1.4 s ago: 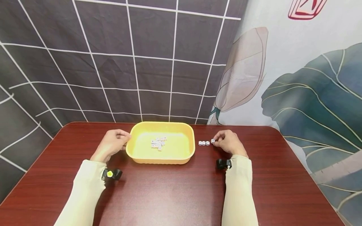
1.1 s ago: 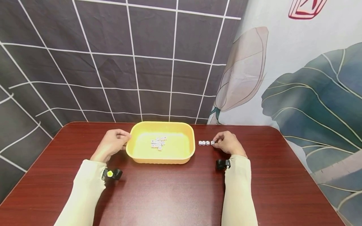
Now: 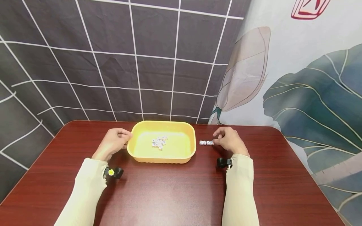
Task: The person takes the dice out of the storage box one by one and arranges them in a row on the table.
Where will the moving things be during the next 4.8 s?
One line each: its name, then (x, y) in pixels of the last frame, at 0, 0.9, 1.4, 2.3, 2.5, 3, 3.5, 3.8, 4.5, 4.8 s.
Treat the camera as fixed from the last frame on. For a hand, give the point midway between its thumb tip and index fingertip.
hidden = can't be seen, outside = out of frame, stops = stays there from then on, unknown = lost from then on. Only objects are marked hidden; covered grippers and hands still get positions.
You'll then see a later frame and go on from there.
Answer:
right hand: (217, 139) (203, 134) (193, 134) (176, 137) (173, 138) (170, 141) (168, 145) stops

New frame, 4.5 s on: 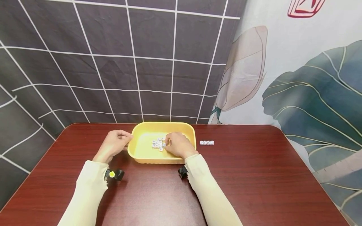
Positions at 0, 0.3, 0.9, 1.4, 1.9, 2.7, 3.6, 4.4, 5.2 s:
small white die: (165, 143) (167, 142) (170, 139) (176, 135) (184, 132) (197, 129) (208, 131) (217, 139) (216, 142)
right hand: (168, 147) (170, 146) (174, 142) (180, 138) (188, 135) (200, 133) (212, 134) (221, 141) (221, 144)

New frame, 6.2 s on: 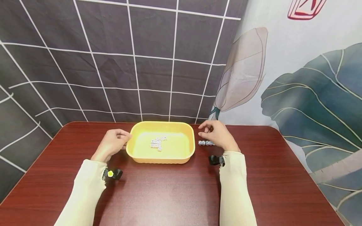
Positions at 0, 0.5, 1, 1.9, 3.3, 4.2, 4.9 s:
small white die: (165, 138) (165, 138) (165, 138) (165, 138) (164, 141) (167, 141) (177, 135)
right hand: (202, 132) (192, 131) (180, 132) (168, 141) (166, 146) (170, 144) (181, 139)

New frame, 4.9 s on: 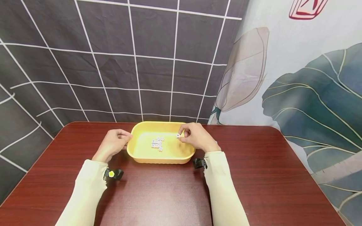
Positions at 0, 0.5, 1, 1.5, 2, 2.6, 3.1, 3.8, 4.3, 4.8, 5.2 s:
small white die: (178, 136) (187, 132) (197, 131) (205, 131) (214, 133) (220, 137) (219, 142) stops
right hand: (181, 139) (191, 135) (200, 134) (209, 134) (218, 136) (224, 140) (224, 144) (223, 142) (215, 135) (205, 131) (198, 131)

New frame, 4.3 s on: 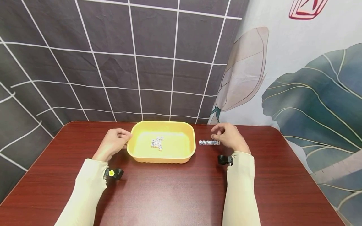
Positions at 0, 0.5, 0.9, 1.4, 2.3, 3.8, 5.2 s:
small white die: (162, 138) (162, 138) (162, 138) (162, 138) (162, 138) (164, 143) (171, 137)
right hand: (215, 135) (205, 131) (198, 130) (187, 132) (171, 136) (168, 146) (174, 140)

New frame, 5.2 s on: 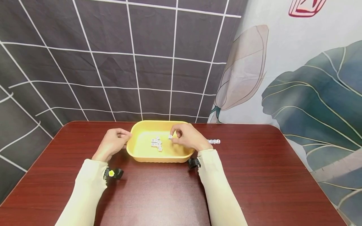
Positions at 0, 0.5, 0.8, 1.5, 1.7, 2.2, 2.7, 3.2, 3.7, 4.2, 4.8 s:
small white die: (170, 137) (178, 134) (184, 131) (197, 128) (200, 128) (208, 129) (217, 131) (223, 134) (223, 140) stops
right hand: (174, 140) (182, 137) (188, 135) (201, 131) (205, 131) (213, 132) (221, 134) (227, 137) (227, 143) (226, 143) (224, 134)

